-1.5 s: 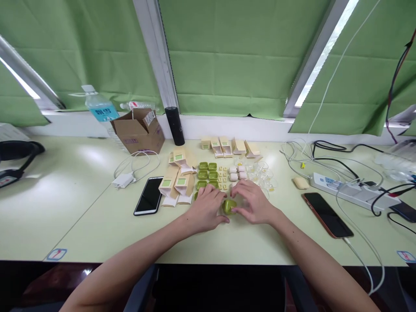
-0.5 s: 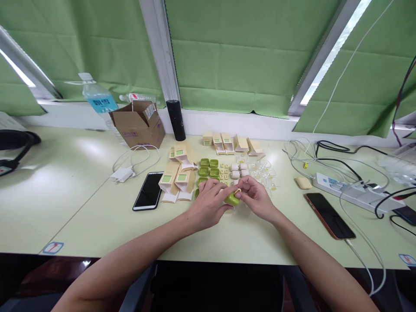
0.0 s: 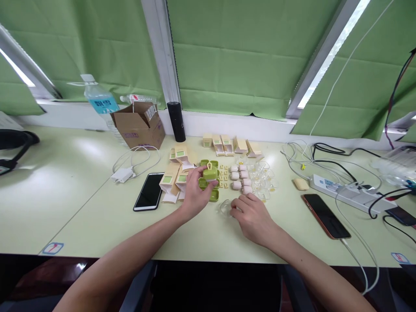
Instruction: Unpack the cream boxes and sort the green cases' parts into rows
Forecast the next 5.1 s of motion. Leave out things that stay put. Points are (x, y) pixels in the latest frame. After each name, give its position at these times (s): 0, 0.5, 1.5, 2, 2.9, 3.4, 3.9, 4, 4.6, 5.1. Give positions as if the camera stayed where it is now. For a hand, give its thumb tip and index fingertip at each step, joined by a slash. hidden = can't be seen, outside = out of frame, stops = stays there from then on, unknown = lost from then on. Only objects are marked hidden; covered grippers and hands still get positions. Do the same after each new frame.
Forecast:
green case lid: (210, 174) (214, 176) (219, 186) (218, 188) (215, 191) (214, 189) (213, 188) (214, 187) (214, 176) (213, 176)
clear plastic cup: (224, 208) (272, 197) (277, 196) stops
white egg-shaped insert: hidden hidden (226, 188) (226, 191) (224, 191) (223, 189) (223, 189) (224, 187) (246, 170) (236, 195)
left hand: (215, 180)/(209, 169) (218, 183)/(212, 171) (224, 188)/(218, 190) (222, 191)/(224, 180) (221, 189)/(222, 185) (217, 186)/(220, 186) (216, 185)/(218, 187) (220, 187)/(220, 185) (216, 182)/(212, 172) (214, 181)/(210, 170)
right hand: (241, 212)/(235, 218) (284, 201)/(279, 203) (228, 193)/(223, 184) (226, 196)/(226, 184) (223, 197)/(221, 184) (224, 195)/(219, 184) (224, 193)/(220, 183) (225, 192)/(222, 182) (245, 174)/(246, 168) (237, 199)/(235, 193)

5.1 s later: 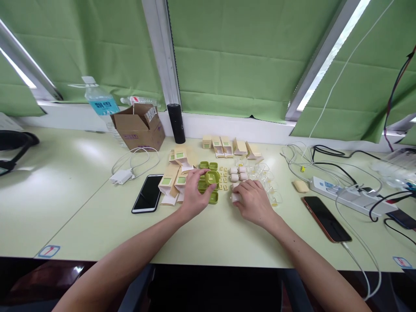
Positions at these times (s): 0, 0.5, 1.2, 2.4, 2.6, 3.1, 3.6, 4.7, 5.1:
green case lid: (213, 178) (214, 179) (220, 185) (224, 188) (224, 187) (224, 185) (223, 186) (221, 186) (223, 190)
left hand: (214, 183)/(209, 172) (215, 184)/(211, 173) (221, 191)/(220, 176) (216, 187)/(220, 190) (217, 187)/(221, 190) (215, 184)/(218, 185) (214, 185)/(217, 188) (223, 194)/(224, 179) (225, 197)/(227, 183)
right hand: (237, 201)/(235, 195) (237, 205)/(235, 195) (225, 192)/(217, 177) (226, 194)/(224, 178) (225, 193)/(224, 178) (225, 193)/(228, 181) (224, 195)/(224, 182) (223, 195)/(222, 188) (228, 190)/(226, 191)

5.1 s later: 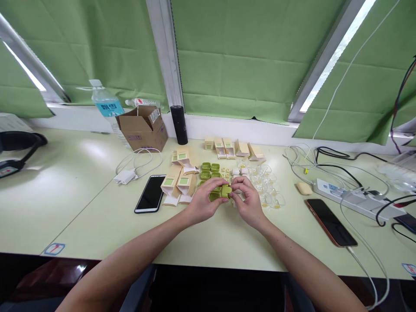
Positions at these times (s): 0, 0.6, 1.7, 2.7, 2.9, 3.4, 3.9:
green case lid: (225, 192) (215, 182) (214, 211) stops
left hand: (227, 198)/(229, 185) (217, 186)/(218, 175) (210, 218)/(213, 214) (205, 149)/(208, 137) (206, 146)/(206, 133) (211, 148)/(209, 136) (211, 148)/(208, 139)
right hand: (230, 191)/(228, 192) (230, 196)/(229, 197) (241, 182)/(238, 184) (235, 187)/(232, 191) stops

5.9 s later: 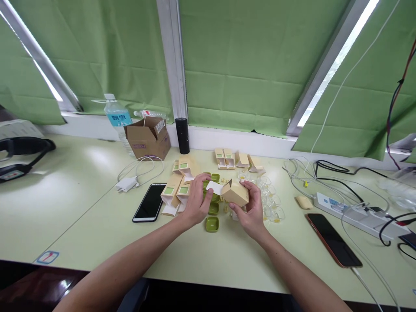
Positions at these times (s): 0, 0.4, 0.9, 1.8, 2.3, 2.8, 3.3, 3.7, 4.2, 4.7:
cream box with green label: (235, 193) (237, 199) (227, 192) (226, 187) (227, 191) (223, 190) (214, 184) (214, 181) (216, 180) (225, 186)
green case lid with insert: hidden hidden hidden hidden hidden hidden (248, 189) (231, 231) stops
clear plastic cup: hidden hidden hidden hidden hidden hidden (240, 188) (226, 236) (229, 240) (229, 240)
left hand: (211, 188)/(212, 181) (226, 206)/(218, 188) (222, 203)/(227, 193) (217, 198)/(227, 192) (218, 204)/(224, 200) (221, 201)/(220, 183) (215, 191)/(210, 175) (213, 181)/(207, 173) (209, 175)/(209, 173) (216, 183)/(215, 179)
right hand: (231, 202)/(243, 185) (235, 204)/(245, 191) (228, 211)/(228, 195) (231, 204)/(226, 188) (235, 191)/(230, 197) (231, 188)/(225, 191) (253, 187)/(255, 192) (239, 229)/(236, 233) (236, 194)/(232, 186) (232, 186)/(226, 180)

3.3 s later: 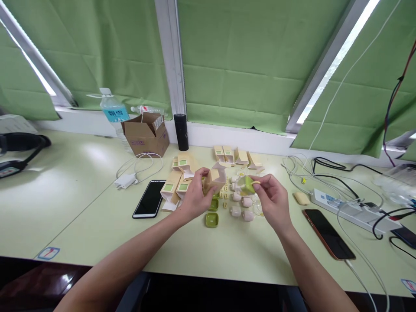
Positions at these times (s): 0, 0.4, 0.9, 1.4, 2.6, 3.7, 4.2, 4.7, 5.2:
cream box with green label: (214, 180) (214, 178) (216, 177) (225, 183) (224, 178) (227, 179) (228, 181) (228, 179) (227, 183)
green case lid with insert: (248, 185) (230, 226) stops
clear plastic cup: (240, 185) (225, 232) (228, 235) stops
left hand: (215, 187)/(209, 172) (212, 178)/(206, 169) (208, 172)/(209, 170) (215, 180)/(214, 176) (218, 198)/(213, 181) (221, 193)/(216, 180) (225, 202)/(218, 180) (223, 194)/(220, 179) (227, 202)/(219, 178)
right hand: (252, 184)/(254, 188) (237, 225)/(234, 228) (235, 190)/(231, 182) (232, 183)/(225, 177) (228, 181)/(228, 177) (231, 185)/(230, 179) (233, 184)/(231, 179) (234, 183)/(236, 180) (232, 184)/(229, 180)

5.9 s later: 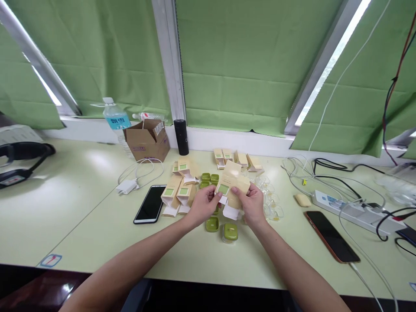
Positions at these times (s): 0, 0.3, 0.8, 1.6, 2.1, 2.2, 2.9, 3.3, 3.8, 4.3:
cream box with green label: (229, 185) (208, 151) (208, 157) stops
green case lid with insert: (230, 231) (230, 231) (230, 231) (231, 230) (229, 227) (229, 224) (231, 189) (232, 186) (231, 193) (226, 202)
clear plastic cup: (229, 239) (229, 239) (229, 239) (229, 239) (228, 220) (227, 217) (226, 195) (227, 191) (226, 196) (221, 206)
left hand: (225, 192)/(222, 197) (206, 158)/(207, 163) (211, 160)/(207, 158) (215, 211)/(221, 202) (228, 240)/(230, 218) (227, 236)/(229, 215) (227, 194)/(225, 182) (228, 190)/(227, 179) (228, 198)/(228, 185) (224, 211)/(225, 194)
right hand: (234, 187)/(236, 181) (245, 181)/(246, 176) (244, 192)/(243, 190) (230, 230)/(233, 228) (233, 224)/(234, 228) (233, 221)/(234, 224) (232, 183)/(236, 188) (235, 179)/(239, 184) (234, 186)/(236, 191) (230, 198)/(231, 202)

